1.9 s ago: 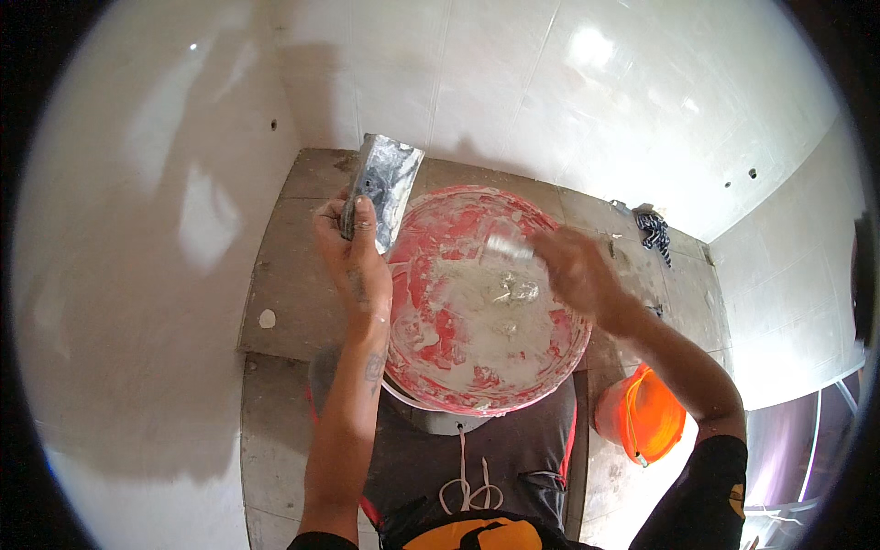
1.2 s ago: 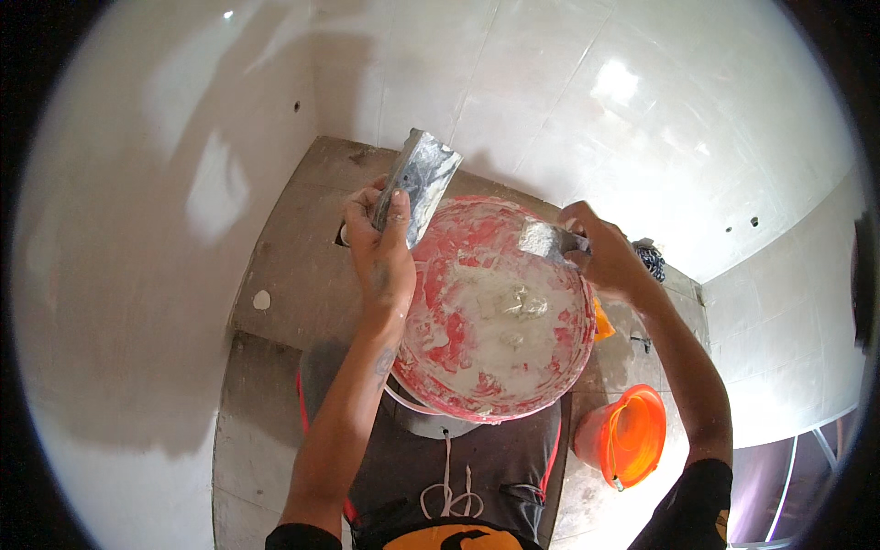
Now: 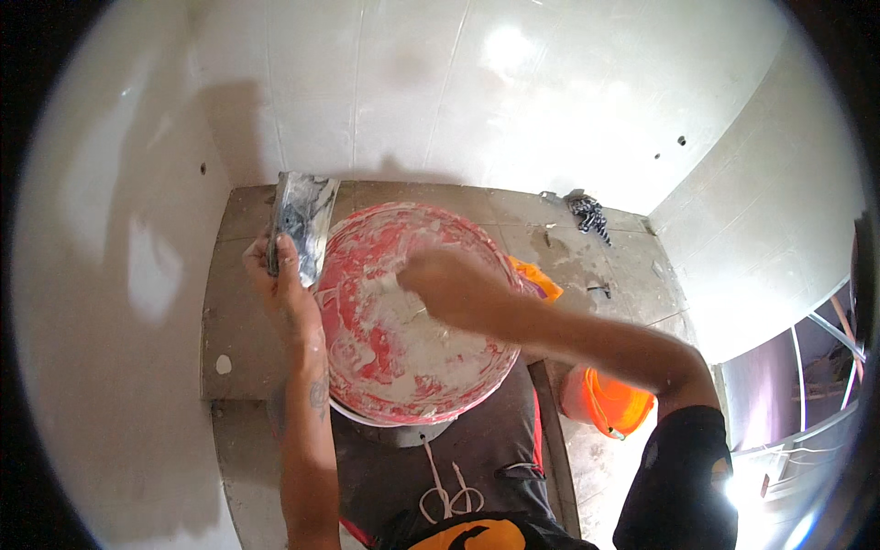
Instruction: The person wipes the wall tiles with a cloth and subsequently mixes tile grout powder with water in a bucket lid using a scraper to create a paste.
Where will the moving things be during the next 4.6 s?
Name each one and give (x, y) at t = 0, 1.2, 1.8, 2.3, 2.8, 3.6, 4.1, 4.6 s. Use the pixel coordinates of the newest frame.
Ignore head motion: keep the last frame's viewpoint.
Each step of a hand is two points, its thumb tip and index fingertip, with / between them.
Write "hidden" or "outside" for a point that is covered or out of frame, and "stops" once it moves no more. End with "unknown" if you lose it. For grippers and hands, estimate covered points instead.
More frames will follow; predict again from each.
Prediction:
wide metal scraper: (301, 227) (322, 221) (322, 215) (334, 211) (334, 216) (359, 259) (346, 264) (348, 264)
narrow putty knife with black handle: (401, 280) (436, 273) (443, 262) (439, 261) (451, 278) (465, 232) (422, 266) (407, 260)
left hand: (282, 233)/(277, 234) (289, 235)/(281, 232) (302, 226)/(296, 230) (313, 222)/(303, 222) (313, 223)/(307, 227) (338, 249)/(313, 258) (326, 263)/(302, 269) (326, 266)/(297, 262)
right hand: (427, 287)/(416, 279) (448, 292)/(436, 281) (441, 255)/(442, 246) (454, 245)/(451, 240) (469, 262)/(464, 261) (467, 240)/(465, 234) (447, 291)/(435, 282) (432, 280)/(422, 274)

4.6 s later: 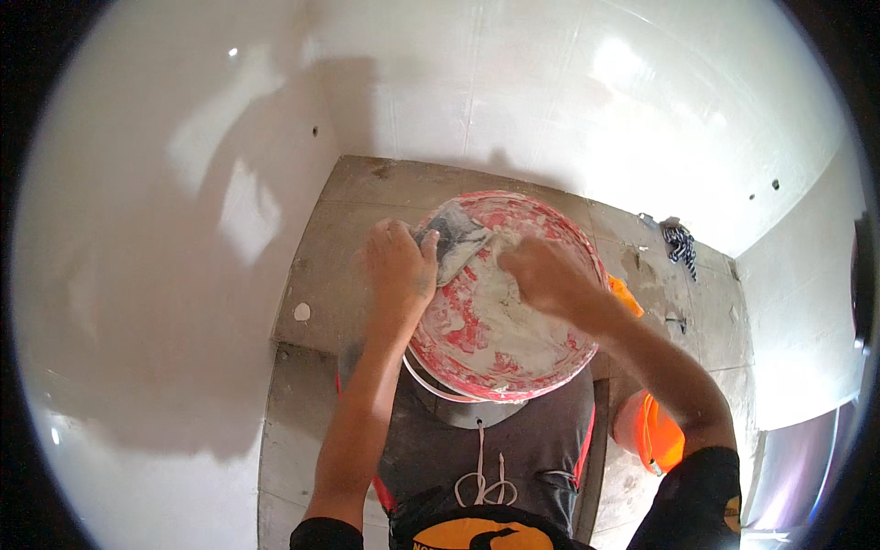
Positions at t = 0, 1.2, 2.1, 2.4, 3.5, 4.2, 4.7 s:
wide metal scraper: (450, 241) (440, 235) (454, 231) (451, 235) (440, 235) (415, 238) (338, 263)
narrow putty knife with black handle: (505, 247) (559, 243) stops
left hand: (429, 238)/(403, 230) (415, 226)/(387, 225) (430, 226)/(407, 222) (430, 230)/(405, 226) (428, 225)/(403, 221) (383, 233)/(357, 231) (422, 249)/(407, 239)
right hand: (524, 269)/(516, 262) (646, 438)/(650, 437) (653, 425)/(650, 433) (703, 410)/(700, 415) (522, 267)/(521, 271) (662, 412)/(661, 413) (592, 411)/(592, 410)

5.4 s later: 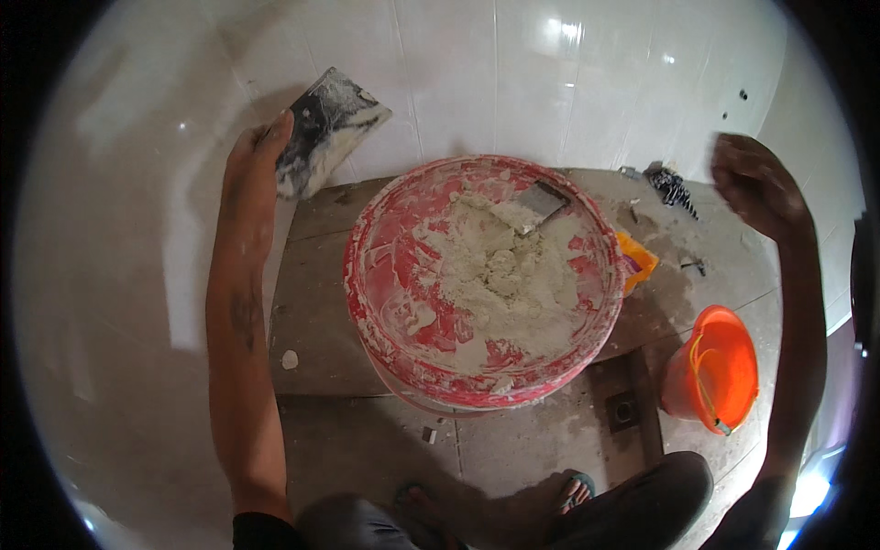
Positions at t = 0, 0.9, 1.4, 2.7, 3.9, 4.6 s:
wide metal scraper: (327, 132) (397, 80) hidden (350, 243) stops
narrow putty knife with black handle: (533, 206) (533, 206) (538, 160) (500, 128) (500, 118) (495, 131)
red bucket lid with grout: (484, 280) (484, 280) (484, 280) (503, 186) stops
left hand: (271, 126)/(279, 140) (382, 83)/(386, 95) (334, 252)/(334, 259) (452, 130)/(431, 142) (454, 129)/(433, 138) (444, 129)/(426, 139)
right hand: (691, 167)/(671, 162) (604, 108)/(597, 102) (565, 148)/(535, 124) (515, 118)/(506, 119) (494, 102)/(499, 101) (487, 122)/(487, 117)

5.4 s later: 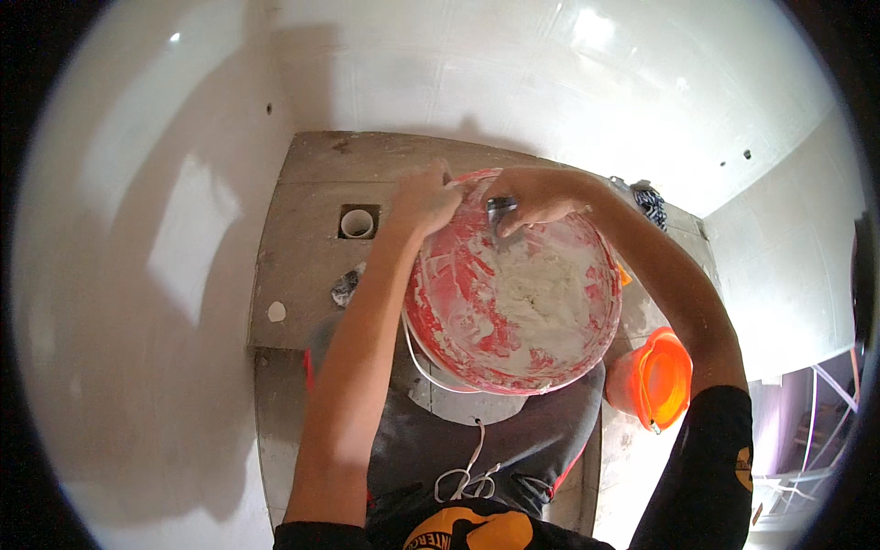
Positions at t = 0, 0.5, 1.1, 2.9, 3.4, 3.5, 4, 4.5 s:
narrow putty knife with black handle: (503, 220) (504, 192) (495, 202) hidden (557, 297) (563, 270) (580, 240) (578, 201)
left hand: (462, 182)/(442, 180) (450, 167)/(443, 166) (451, 161)/(445, 175) (457, 163)/(438, 183) (481, 187)/(445, 183) stops
right hand: (504, 222)/(500, 209) (492, 195)/(493, 184) (487, 203)/(479, 194) (568, 298)/(550, 297) (563, 280)/(556, 276) (575, 257)/(569, 256) (584, 231)/(579, 228) (582, 203)/(577, 198)

